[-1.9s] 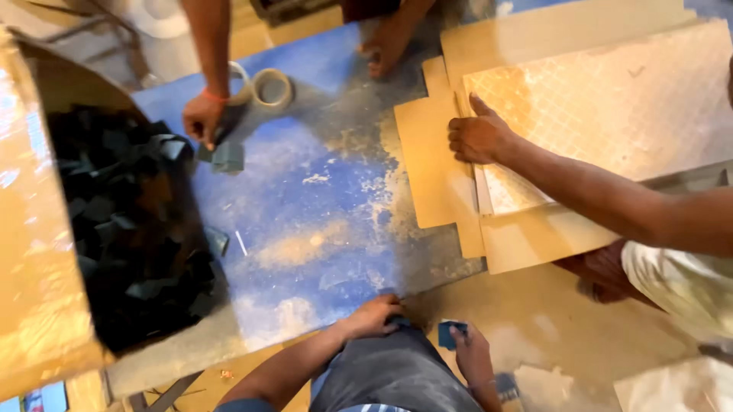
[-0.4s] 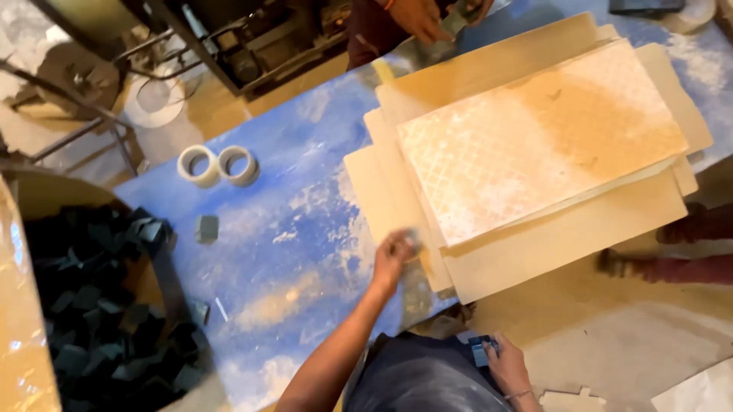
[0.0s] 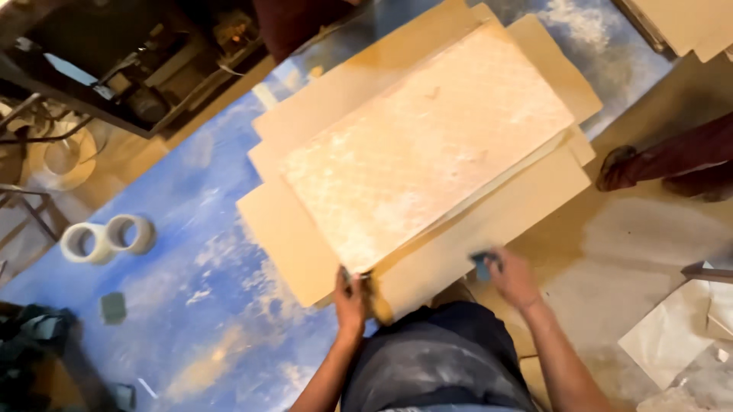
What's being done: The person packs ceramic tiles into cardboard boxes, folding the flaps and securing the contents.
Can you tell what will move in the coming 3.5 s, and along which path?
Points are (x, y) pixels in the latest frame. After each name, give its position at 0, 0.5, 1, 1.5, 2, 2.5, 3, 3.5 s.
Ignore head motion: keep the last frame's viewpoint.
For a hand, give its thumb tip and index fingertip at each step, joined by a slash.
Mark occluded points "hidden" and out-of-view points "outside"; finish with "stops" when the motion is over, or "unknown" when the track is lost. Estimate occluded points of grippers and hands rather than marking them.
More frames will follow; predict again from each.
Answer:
yellow-brown die-cut cardboard box: (421, 160) (421, 160) (421, 160) (421, 160) (428, 151) (411, 146) (434, 181) (436, 141)
stack of beige ceramic tiles: (426, 147) (442, 139) (445, 131) (431, 145) (423, 145) (401, 141) (424, 171) (442, 102)
dark green plastic corner protector: (483, 264) (542, 139) (542, 154) (538, 159) (552, 132) (557, 130) hidden hidden
dark green plastic corner protector: (347, 280) (320, 300) (324, 293) (311, 295) (327, 284) (333, 274) hidden hidden
left hand: (361, 277)/(349, 267) (325, 295)/(325, 296) (318, 291)/(317, 285) (310, 287)/(311, 289) (325, 281)/(291, 296) (328, 272)/(316, 283) (337, 281)/(327, 248) (333, 301)/(344, 282)
right hand: (487, 260)/(489, 252) (543, 136)/(551, 140) (551, 137)/(541, 142) (537, 146)/(536, 148) (558, 137)/(557, 127) (560, 126)/(564, 127) (572, 133)/(569, 118) (599, 158)/(566, 137)

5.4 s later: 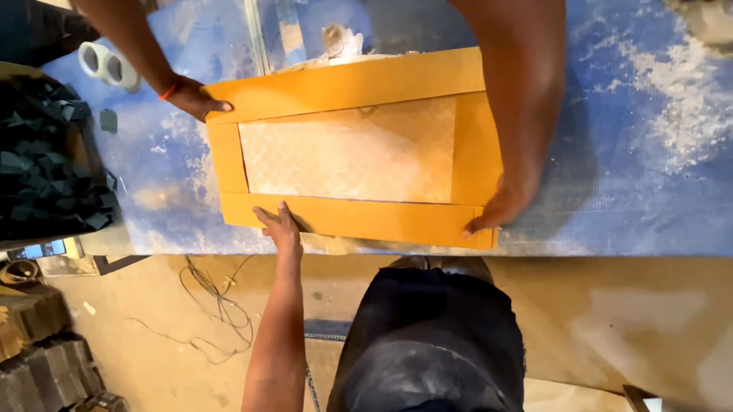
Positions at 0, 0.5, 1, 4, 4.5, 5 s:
yellow-brown die-cut cardboard box: (355, 154) (262, 143) hidden hidden hidden hidden
yellow-brown die-cut cardboard box: hidden hidden (478, 150) (421, 141) stops
left hand: (281, 202)/(253, 208) (238, 231)/(180, 232) (259, 267)/(265, 246) (199, 203)/(193, 189) outside outside

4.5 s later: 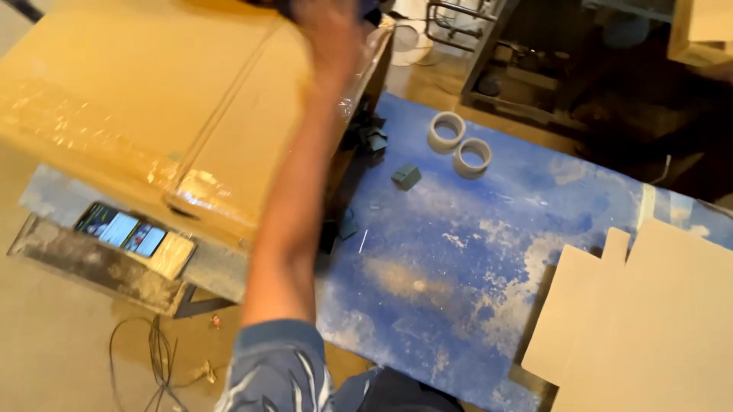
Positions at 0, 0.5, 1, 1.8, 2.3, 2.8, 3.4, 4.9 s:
stack of beige ceramic tiles: hidden hidden hidden hidden (685, 380) (685, 380) (685, 380) (622, 382)
dark green plastic corner protector: hidden hidden hidden hidden (355, 237) (478, 395) (339, 364) (450, 363)
dark green plastic corner protector: hidden hidden hidden hidden hidden (486, 396) (454, 328) outside
dark green plastic corner protector: hidden hidden hidden hidden hidden hidden (433, 297) (401, 267)
left hand: (381, 32)/(369, 1) (486, 78)/(460, 27) (409, 297)/(422, 260) (341, 219)/(343, 201) (364, 242)/(356, 226) outside/(500, 395) (345, 365)/(336, 348) (455, 370)/(447, 346)

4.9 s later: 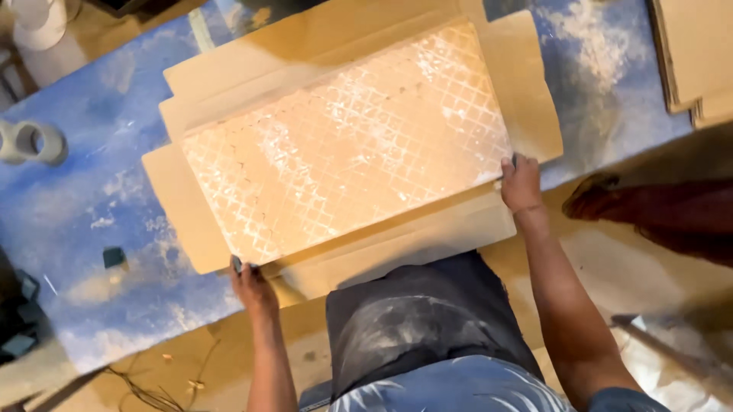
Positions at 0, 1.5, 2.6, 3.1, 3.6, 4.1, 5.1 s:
yellow-brown die-cut cardboard box: (355, 149) (348, 148) (354, 153) (357, 157) (383, 120) (343, 145) (345, 158)
stack of beige ceramic tiles: (349, 143) (348, 133) (364, 145) (359, 150) (369, 141) (338, 164) (338, 156)
left hand: (242, 266)/(231, 256) (235, 256)/(212, 261) (270, 268)/(256, 239) (223, 294)/(240, 267) (217, 267)/(208, 281) (324, 241)/(294, 272) (332, 212)/(300, 227)
right hand: (510, 159)/(514, 154) (511, 162)/(524, 155) (525, 190)/(516, 146) (518, 192)/(514, 154) (496, 200)/(493, 168) (584, 11)/outside outside

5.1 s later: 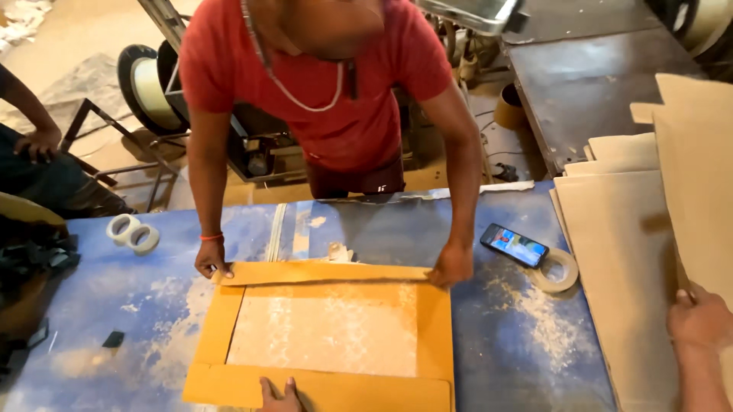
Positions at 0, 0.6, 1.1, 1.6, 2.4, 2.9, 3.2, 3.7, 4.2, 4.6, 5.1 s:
yellow-brown die-cut cardboard box: (326, 332) (329, 300) (351, 303) (346, 303) (318, 200) hidden hidden hidden hidden hidden hidden
stack of beige ceramic tiles: (326, 330) (341, 294) (353, 298) (347, 297) hidden hidden hidden hidden hidden hidden hidden
dark green plastic corner protector: (113, 339) (113, 339) (113, 339) (113, 339) (113, 339) (113, 339) (113, 339) (113, 339) (113, 339) (113, 339) (168, 326)
yellow-brown die-cut cardboard box: (701, 183) (634, 273) (548, 387) outside (368, 313) (375, 338) (383, 364) (399, 388) (399, 309) stops
left hand: (294, 378)/(259, 378) (291, 356)/(285, 338) (307, 350)/(311, 336) (297, 341)/(304, 330) outside/(330, 366) (296, 411)/(325, 365) (302, 265)/(297, 231) (289, 370)/(305, 336) outside (108, 367)/(109, 348) (87, 326)/(94, 322)

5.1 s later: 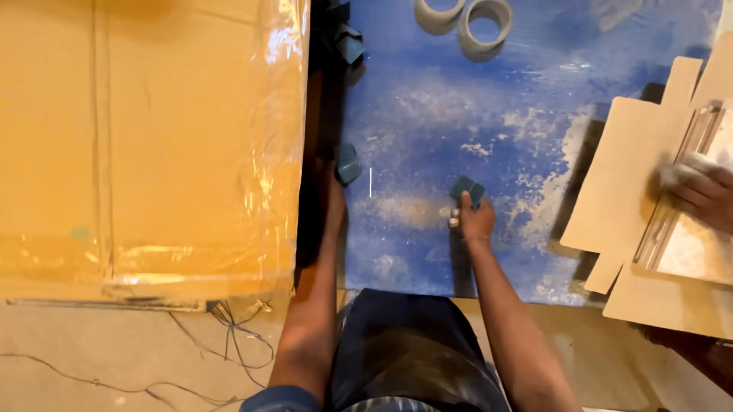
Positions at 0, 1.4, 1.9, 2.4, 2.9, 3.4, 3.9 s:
dark green plastic corner protector: (466, 190) outside outside outside outside outside outside
stack of beige ceramic tiles: (699, 200) (699, 200) (699, 200) (703, 183) (696, 189) (686, 175) (701, 184)
dark green plastic corner protector: hidden (583, 286) (632, 237) (604, 253) (604, 265) (594, 248) (591, 242)
left hand: (331, 165)/(331, 157) (599, 299)/(591, 275) (649, 241)/(633, 216) (617, 244)/(602, 229) (614, 253)/(603, 236) (600, 238)/(590, 227) (599, 233)/(581, 217)
right hand: (462, 193)/(473, 199) (622, 402)/(622, 395) (702, 389)/(698, 384) outside outside outside outside

